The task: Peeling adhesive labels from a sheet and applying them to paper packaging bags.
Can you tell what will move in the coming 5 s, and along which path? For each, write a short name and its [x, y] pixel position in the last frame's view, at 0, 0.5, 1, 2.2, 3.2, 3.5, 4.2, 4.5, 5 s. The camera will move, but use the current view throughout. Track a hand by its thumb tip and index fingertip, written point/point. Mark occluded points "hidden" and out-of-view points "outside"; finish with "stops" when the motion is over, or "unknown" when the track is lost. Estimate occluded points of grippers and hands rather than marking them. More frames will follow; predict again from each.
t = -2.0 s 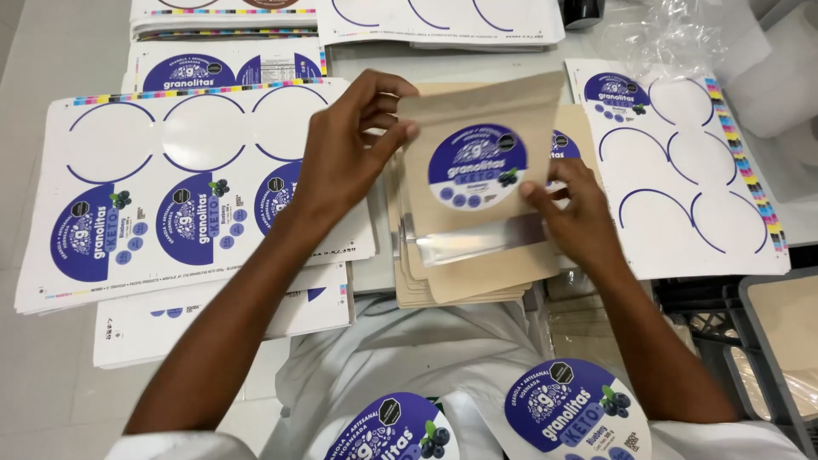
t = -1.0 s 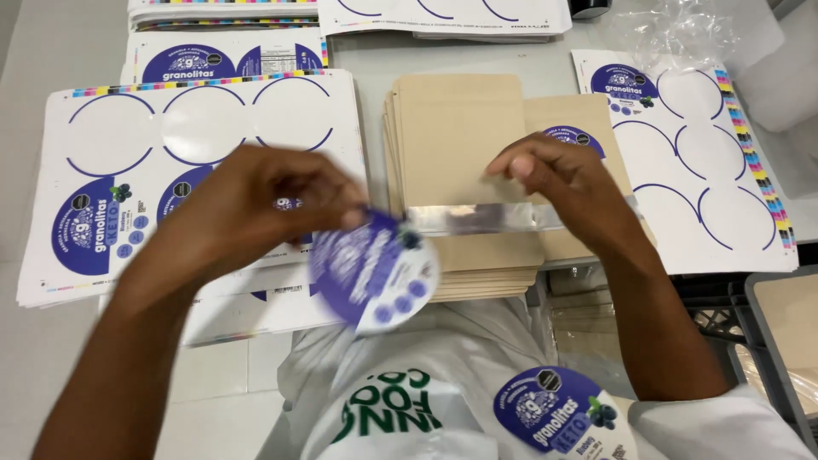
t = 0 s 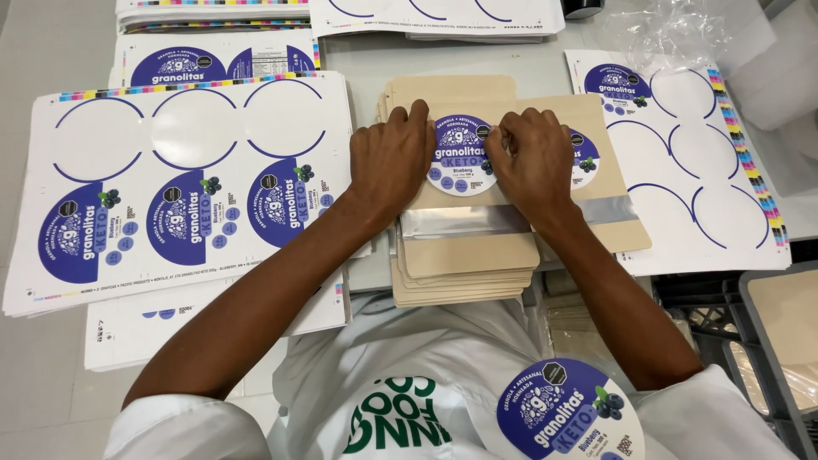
kraft paper pouch: [460, 176] [460, 176] [479, 163] [576, 178] [576, 178] [576, 178] hidden hidden hidden
kraft paper pouch: hidden hidden hidden [456, 176] [456, 176] [466, 180] [574, 177] [567, 179] [567, 179]
round purple granolitas label: [460, 156] [454, 157] [479, 146] [568, 162] [568, 162] [568, 162] hidden hidden hidden
round purple granolitas label: [569, 414] [569, 414] [569, 414] [469, 168] [449, 159] [457, 160] [568, 160] [561, 163] [561, 163]
left hand: [429, 124]/[419, 126] [405, 114]/[402, 84] [427, 94]/[416, 71] [433, 152]/[418, 176] [400, 121]/[392, 85] [409, 111]/[402, 87] [343, 263]/[342, 220] [349, 234]/[350, 224] [303, 220]/[307, 206]
right hand: [497, 129]/[500, 147] [425, 198]/[413, 144] [516, 176]/[540, 133] [505, 140]/[507, 160] [427, 238]/[406, 187] [493, 209]/[522, 136] [607, 155]/[633, 128] [361, 179]/[352, 209] [318, 209]/[306, 195]

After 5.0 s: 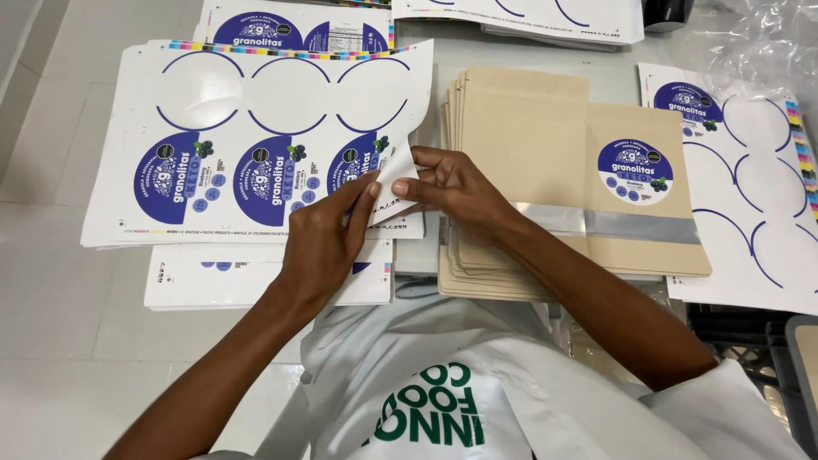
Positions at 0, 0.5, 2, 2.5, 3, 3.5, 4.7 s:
round purple granolitas label: [360, 169] [360, 169] [453, 193] [458, 189] [586, 255] [614, 439] [614, 439]
round purple granolitas label: [277, 181] [277, 181] [277, 181] [277, 181] [277, 181] [388, 255] [438, 414]
white label sheet: [266, 143] [276, 140] [347, 233] [349, 231] [351, 214] [357, 217] [464, 145]
left hand: [374, 192]/[378, 180] [369, 165]/[377, 162] [431, 157]/[415, 189] [411, 180]/[402, 191] [541, 260]/[550, 250] [409, 232]/[383, 222] outside/[456, 420]
right hand: [389, 184]/[376, 169] [398, 182]/[407, 179] [479, 218]/[460, 173] [475, 136]/[467, 159] [521, 148]/[511, 160] [462, 253]/[453, 263] [561, 170]/[546, 174]

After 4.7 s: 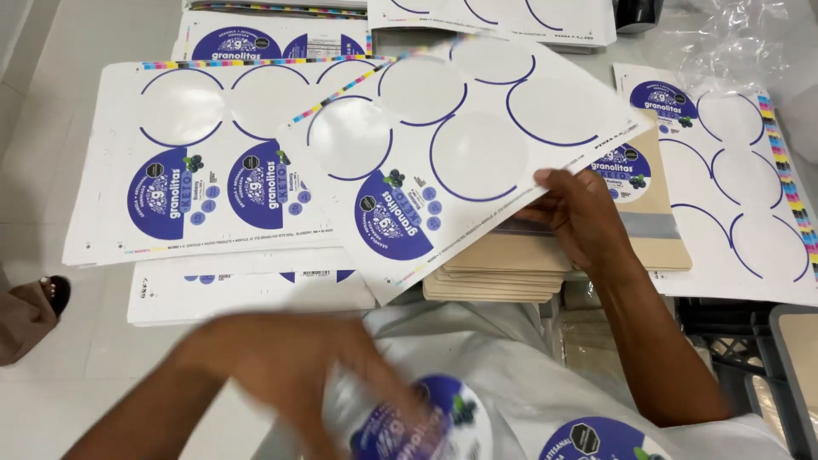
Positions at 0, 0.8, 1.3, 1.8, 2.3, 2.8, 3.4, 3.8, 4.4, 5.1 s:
kraft paper pouch: [505, 243] [505, 243] [505, 243] [505, 243] [505, 243] [505, 243] [505, 243] [505, 243] [520, 176] [638, 176]
round purple granolitas label: [422, 422] [412, 416] [412, 416] [412, 416] [412, 416] [412, 416] [412, 416] [412, 416] [412, 416] [392, 359]
round purple granolitas label: [399, 215] [442, 80] [316, 36] [287, 44] [368, 62] [473, 161] [507, 154] [501, 155] [512, 158] [635, 159]
white label sheet: [441, 153] [589, 58] [421, 37] [463, 45] [496, 2] [514, 29] stops
left hand: outside/[431, 427] [420, 94]/[424, 108] [264, 1]/[272, 11] [242, 17]/[246, 17] [356, 116]/[340, 62] [471, 188]/[428, 99] [480, 124]/[467, 135] [472, 128]/[453, 122] [483, 102]/[475, 87] [399, 278]/[411, 277]
right hand: [537, 174]/[523, 178] [495, 125]/[497, 130] [484, 17]/[496, 33] [537, 55]/[545, 66] outside/[473, 29] [506, 148]/[502, 165] [545, 131]/[544, 144] [531, 139]/[562, 154] [553, 194]/[599, 136] [609, 152]/[606, 152]

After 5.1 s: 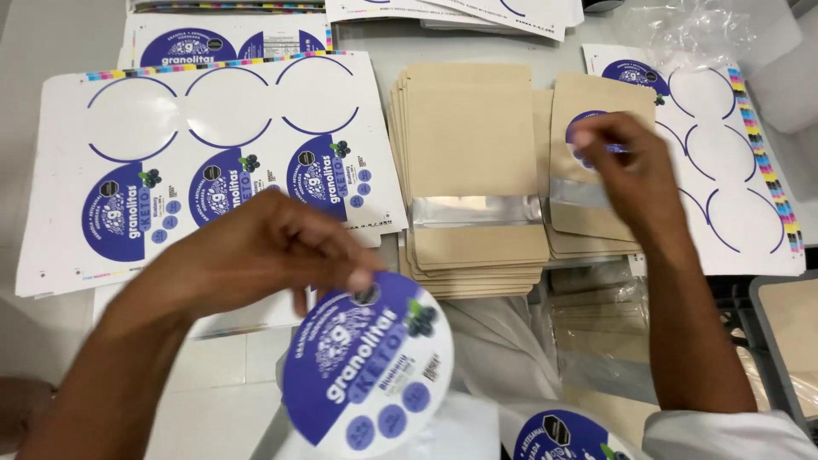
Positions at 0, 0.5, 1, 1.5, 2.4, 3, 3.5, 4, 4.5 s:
kraft paper pouch: [474, 164] [474, 164] [474, 164] [474, 164] [596, 159] stops
kraft paper pouch: hidden hidden hidden hidden [471, 166] [471, 166] [471, 166] [471, 166] [491, 161]
round purple granolitas label: [569, 440] [569, 440] [569, 440] [569, 440] [583, 437] [484, 162] [470, 148] [463, 149] [483, 146]
round purple granolitas label: [368, 364] [474, 180] [473, 146] [469, 144] [588, 142] stops
left hand: [364, 283]/[379, 280] [448, 182]/[419, 183] [438, 123]/[427, 131] [425, 107]/[413, 77] [589, 415]/[584, 416] [468, 177]/[426, 140] [429, 135]/[420, 149] [416, 108]/[408, 79] [426, 99]/[416, 74]
right hand: [577, 136]/[574, 136] [514, 162]/[517, 187] [512, 129]/[512, 144] [429, 200]/[421, 141] [642, 158]/[668, 136] [521, 160]/[536, 164] [512, 137]/[512, 149] [439, 169]/[436, 123] [537, 157]/[546, 163]

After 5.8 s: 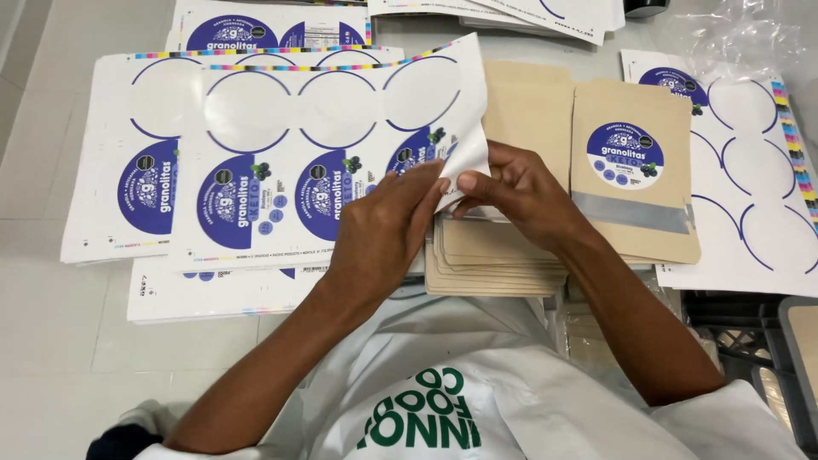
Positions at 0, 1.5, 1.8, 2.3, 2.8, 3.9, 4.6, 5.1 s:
round purple granolitas label: [419, 160] [620, 417] stops
round purple granolitas label: [337, 194] [403, 159] [412, 161] [433, 292] [422, 408] stops
round purple granolitas label: [244, 202] [244, 202] [244, 202] [244, 202] [379, 191] [334, 33] [337, 20] [512, 161]
white label sheet: [330, 156] [406, 133] [421, 136] [448, 113] [438, 119] [434, 41] outside [538, 19]
left hand: [451, 188]/[449, 169] [436, 180]/[429, 156] [433, 177]/[434, 170] [384, 307]/[366, 343] [419, 216]/[404, 189] outside/[234, 36] [286, 22]/[282, 19] [502, 172]/[446, 91]
right hand: [460, 180]/[442, 158] [453, 189]/[460, 184] [445, 185]/[451, 170] [520, 165]/[546, 199] [439, 210]/[437, 201] [515, 21]/[520, 24] outside [548, 157]/[533, 175]

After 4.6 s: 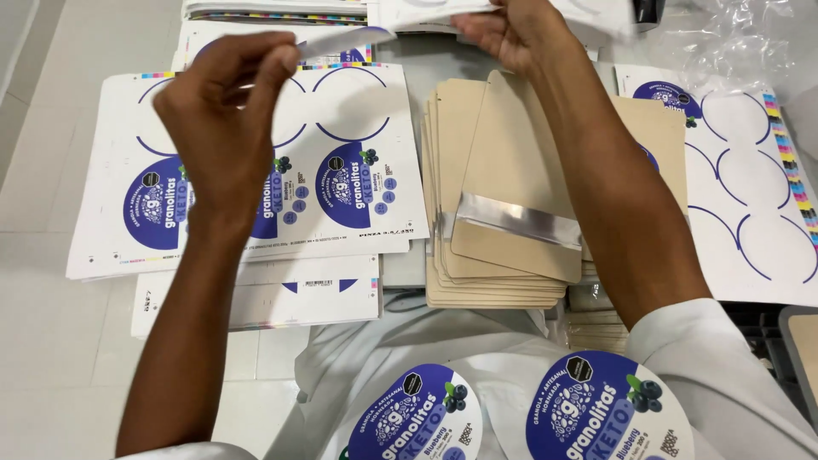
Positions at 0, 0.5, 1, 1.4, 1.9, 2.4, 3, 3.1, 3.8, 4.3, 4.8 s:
kraft paper pouch: [524, 176] [524, 176] [524, 176] [524, 176] [575, 173] [657, 171] [653, 180] [653, 180] [653, 180] [653, 180] hidden
kraft paper pouch: hidden hidden hidden hidden hidden [534, 171] [534, 171] [534, 171] [534, 171] [548, 161] [640, 170]
round purple granolitas label: [607, 411] [607, 411] [607, 411] [607, 411] [607, 411] [607, 411] [607, 411] [607, 411] [607, 411] [607, 411] [621, 429]
round purple granolitas label: [413, 418] [413, 418] [413, 418] [413, 418] [413, 418] [428, 403] [532, 187] [537, 171] [523, 157] [538, 151] [637, 153]
round purple granolitas label: [343, 45] [511, 176] [543, 155] [537, 158] [553, 161] [654, 156] [648, 162] [648, 162] [648, 162] [648, 162] hidden
white label sheet: [492, 15] [532, 48] stops
left hand: [293, 47]/[290, 45] [502, 186]/[447, 108] [516, 123]/[500, 133] [506, 114]/[490, 70] [532, 104]/[520, 71] [432, 354]/[425, 350] [519, 165]/[489, 155] [516, 140]/[495, 151] [500, 111]/[483, 72] [525, 88]/[521, 60] [637, 408]/[625, 398]
right hand: outside/[489, 3] [547, 171]/[533, 188] [584, 145]/[586, 166] [551, 151]/[565, 133] [572, 201]/[610, 164] [698, 176]/[741, 157] [570, 174]/[561, 192] [579, 158]/[567, 183] [548, 144]/[565, 130] [565, 203]/[610, 149] [689, 177]/[712, 160]

